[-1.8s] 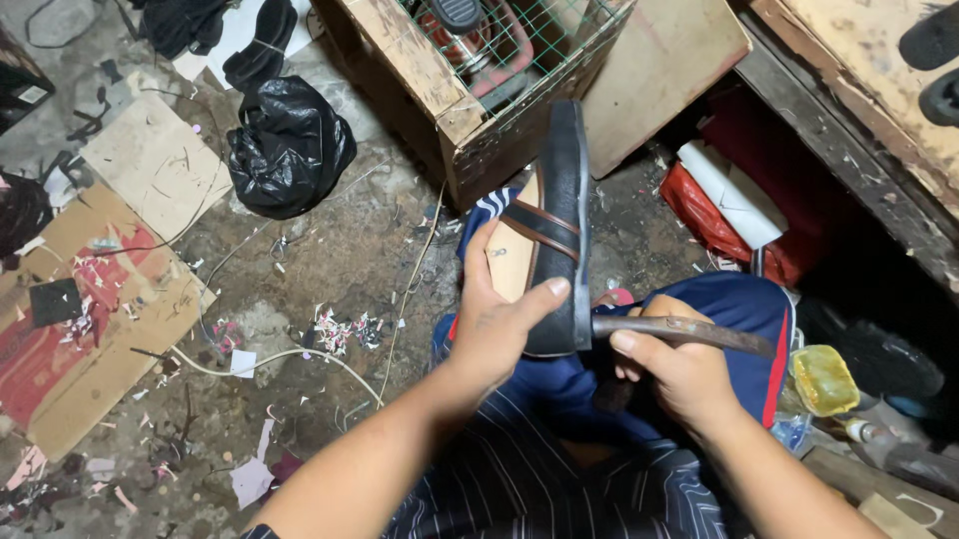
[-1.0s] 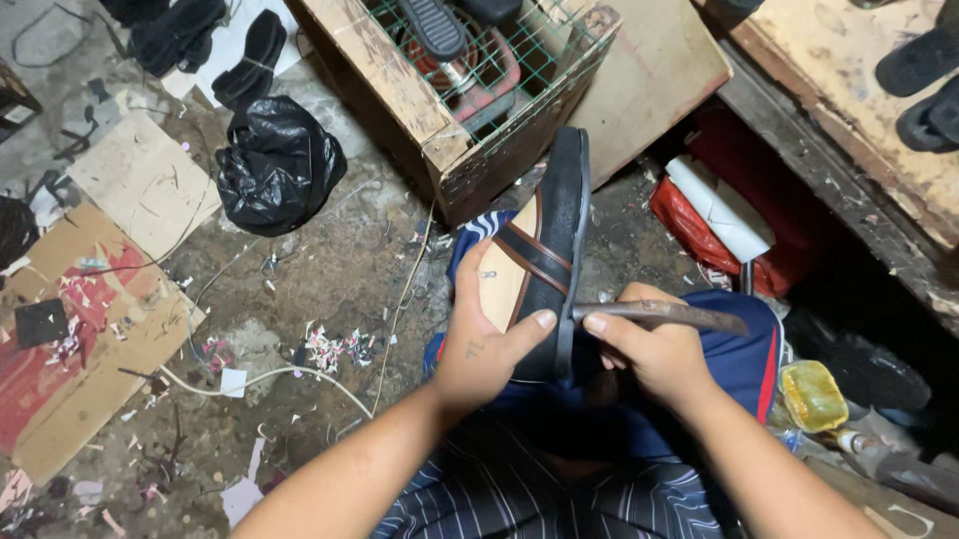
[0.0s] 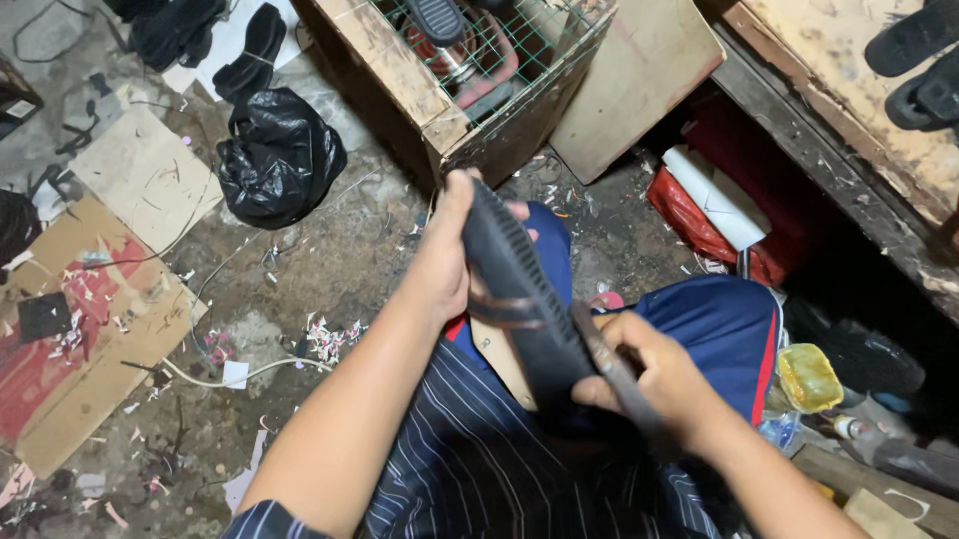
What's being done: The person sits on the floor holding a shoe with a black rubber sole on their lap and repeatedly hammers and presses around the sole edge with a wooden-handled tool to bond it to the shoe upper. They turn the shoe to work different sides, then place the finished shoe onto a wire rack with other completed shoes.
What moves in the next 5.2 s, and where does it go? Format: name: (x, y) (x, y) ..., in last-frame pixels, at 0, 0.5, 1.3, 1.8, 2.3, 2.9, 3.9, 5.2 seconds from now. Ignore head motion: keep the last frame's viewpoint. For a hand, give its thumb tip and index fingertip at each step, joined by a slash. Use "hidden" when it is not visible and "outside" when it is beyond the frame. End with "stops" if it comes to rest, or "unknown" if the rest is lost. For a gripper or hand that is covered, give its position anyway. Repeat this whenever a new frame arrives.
black strap shoe with rubber sole: (524, 299) (529, 320) (553, 326) (558, 327) (557, 332) (562, 314) (561, 301) (522, 336)
wooden-handled cobbler's hammer: (617, 374) (641, 353) (659, 356) (681, 321) (674, 308) (667, 270) (656, 222) (651, 416)
left hand: (463, 187)/(489, 183) (491, 203)/(530, 240) (539, 205)/(570, 220) (558, 209)/(566, 232) (560, 211)/(563, 230) (550, 194)/(565, 221) (595, 259)/(570, 233) (471, 291)/(472, 262)
right hand: (585, 390)/(609, 345) (579, 366)/(600, 361) (596, 361)/(625, 357) (593, 335)/(625, 331) (603, 322)/(636, 326) (603, 281)/(630, 286) (615, 238)/(631, 243) (563, 424)/(584, 421)

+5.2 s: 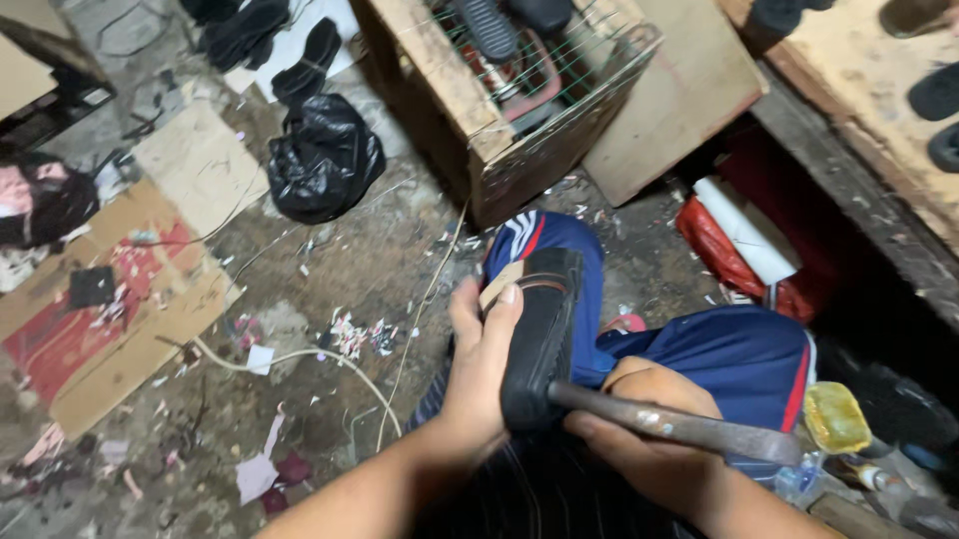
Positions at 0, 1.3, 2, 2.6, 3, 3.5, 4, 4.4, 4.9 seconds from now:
black strap shoe with rubber sole: (539, 335) (549, 250) (557, 250) (640, 296) (649, 291) (646, 282) (642, 281) (643, 279) (658, 285)
wooden-handled cobbler's hammer: (659, 424) (691, 355) (686, 319) (814, 360) (823, 378) (813, 326) (740, 236) (731, 219) (746, 363)
left hand: (498, 285)/(497, 262) (541, 270)/(576, 249) (557, 290)/(560, 240) (596, 226)/(599, 210) (597, 218)/(596, 217) (598, 203)/(595, 202) (598, 201)/(594, 203) (598, 197)/(595, 201) (602, 286)/(599, 258)
right hand: (572, 424)/(593, 423) (631, 352)/(647, 358) (616, 331)/(639, 323) (764, 360)/(783, 349) (746, 379)/(767, 380) (731, 339)/(767, 340) (673, 271)/(703, 268) (672, 253)/(686, 251) (738, 430)/(753, 410)

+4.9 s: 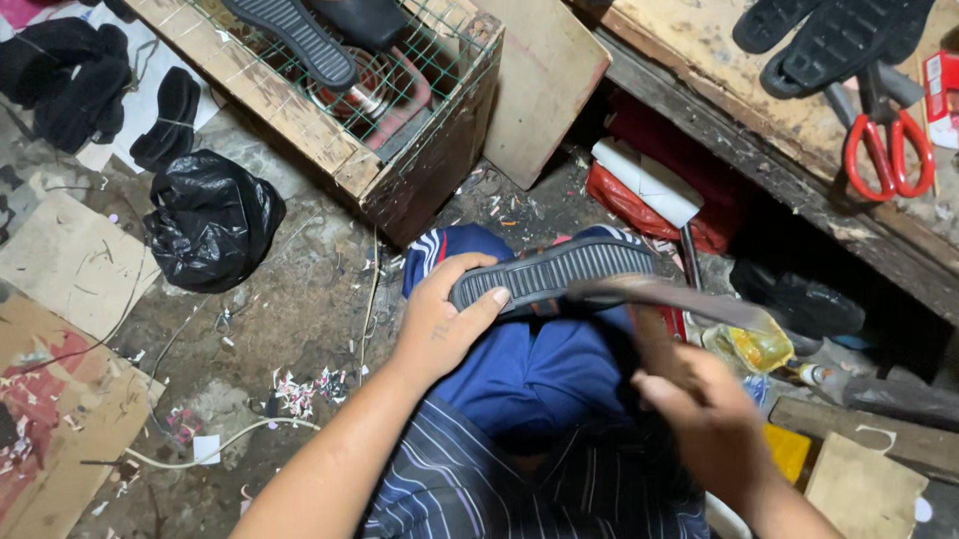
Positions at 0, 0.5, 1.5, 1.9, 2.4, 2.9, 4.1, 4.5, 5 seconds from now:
wooden-handled cobbler's hammer: (653, 329) (831, 317) (904, 473) (865, 470) (703, 355) (910, 326) (883, 456) (763, 402) (568, 317)
left hand: (499, 297)/(490, 269) (483, 273)/(473, 250) (531, 289)/(537, 254) (528, 275)/(535, 255) (528, 280)/(537, 249) (528, 280)/(535, 249) (500, 323)/(484, 263) stops
right hand: (660, 397)/(671, 372) (693, 398)/(693, 394) (677, 415)/(694, 382) (699, 409)/(703, 399) (691, 405)/(698, 405) (782, 363)/(767, 358) (663, 411)/(665, 381) (600, 371)/(622, 372) (580, 374)/(603, 371)

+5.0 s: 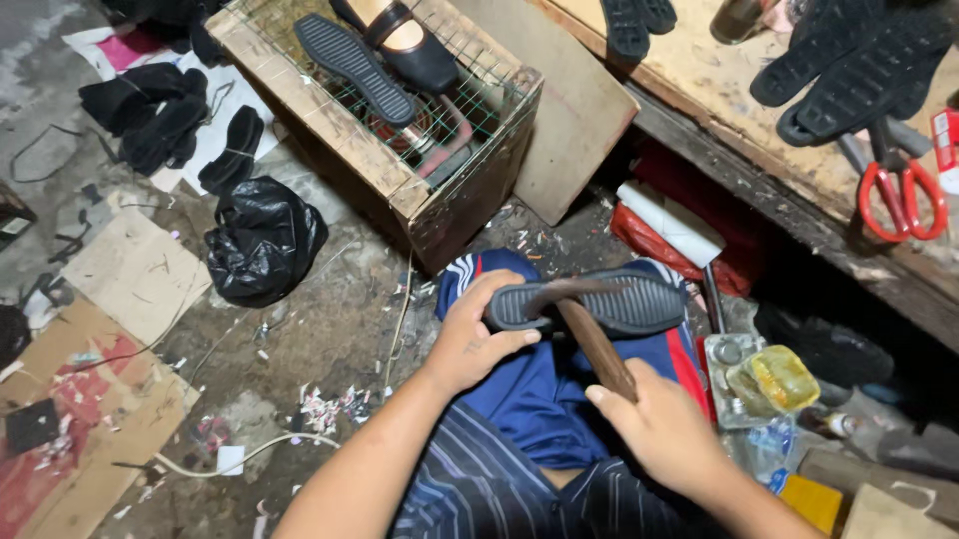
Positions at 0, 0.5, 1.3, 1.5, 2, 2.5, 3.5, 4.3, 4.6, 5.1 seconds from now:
black strap shoe with rubber sole: (584, 305) (570, 302) (528, 363) (528, 359) (530, 363) (529, 360) (540, 379) (535, 355) (524, 361) (529, 308)
wooden-handled cobbler's hammer: (593, 341) (689, 336) (607, 307) (587, 294) (580, 332) (617, 327) (709, 341) (659, 351) (578, 357) (612, 350)
left hand: (535, 339)/(520, 283) (523, 325)/(513, 276) (541, 296)/(534, 287) (539, 291)/(535, 286) (537, 292)/(534, 288) (515, 276)/(529, 290) (571, 406)/(557, 333) (560, 433)/(555, 372) (453, 341)/(471, 349) (516, 359)/(480, 289)
right hand: (604, 396)/(626, 395) (661, 406)/(662, 401) (565, 333)/(580, 335) (556, 326)/(579, 328) (562, 354)/(595, 352) (584, 340)/(594, 350) (632, 369)/(655, 336) (618, 396)/(632, 369) (549, 404)/(552, 377) (589, 394)/(581, 365)

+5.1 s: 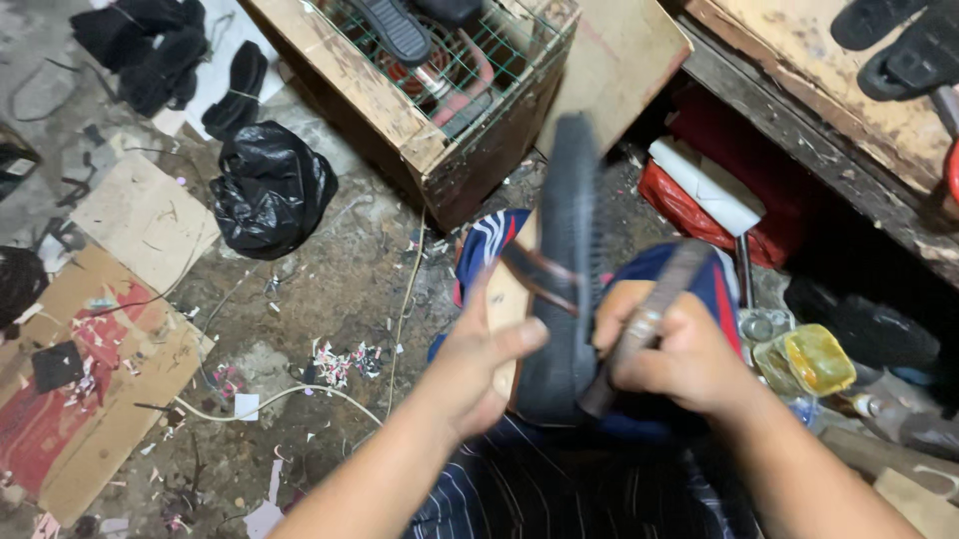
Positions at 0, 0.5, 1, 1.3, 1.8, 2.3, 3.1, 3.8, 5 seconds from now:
black strap shoe with rubber sole: (554, 277) (512, 268) (512, 253) (507, 247) (517, 259) (510, 350) (508, 337) (525, 330) (580, 293)
wooden-handled cobbler's hammer: (644, 326) (657, 325) (615, 258) (623, 264) (633, 300) (633, 358) (625, 321) (638, 281) (707, 332)
left hand: (540, 333)/(502, 254) (519, 292)/(509, 252) (532, 287)/(520, 254) (537, 297)/(511, 258) (539, 321)/(515, 262) (490, 238)/(494, 251) (491, 216)/(484, 221) (515, 197)/(527, 218) (600, 207)/(610, 226)
right hand: (615, 372)/(608, 341) (612, 343)/(626, 328) (580, 275)/(585, 290) (569, 275)/(584, 276) (589, 340)/(598, 261) (594, 365)/(595, 335) (571, 342)/(588, 329) (583, 288)/(598, 283) (637, 331)/(644, 331)

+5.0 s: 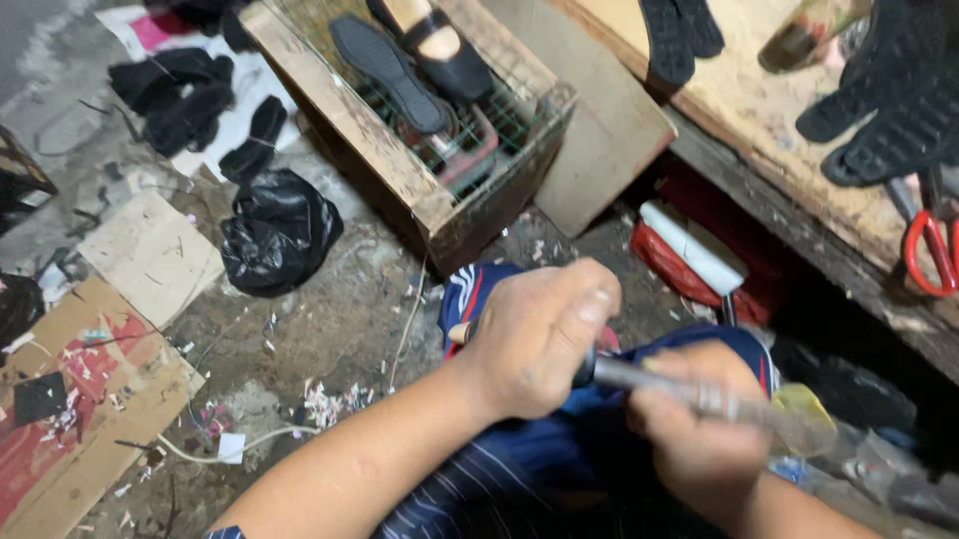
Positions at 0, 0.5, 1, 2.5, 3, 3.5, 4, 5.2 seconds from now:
black strap shoe with rubber sole: (577, 359) (577, 333) (605, 336) (600, 329) (581, 329) (605, 332) (589, 361) (554, 413)
wooden-handled cobbler's hammer: (692, 395) (778, 387) (830, 425) (731, 380) (680, 385) (685, 369) (856, 487) outside
left hand: (596, 286)/(604, 299) (632, 328)/(606, 274) (585, 402)/(605, 312) (599, 325)/(608, 296) (564, 366)/(572, 294) (557, 356)/(546, 299) (541, 315)/(540, 277) (534, 360)/(544, 329)
right hand: (628, 391)/(634, 391) (668, 405)/(717, 358) (781, 424)/(799, 405) (726, 430)/(732, 435) (677, 439)/(696, 422) (627, 432)/(652, 442) (784, 489)/(786, 446) (638, 514)/(648, 505)

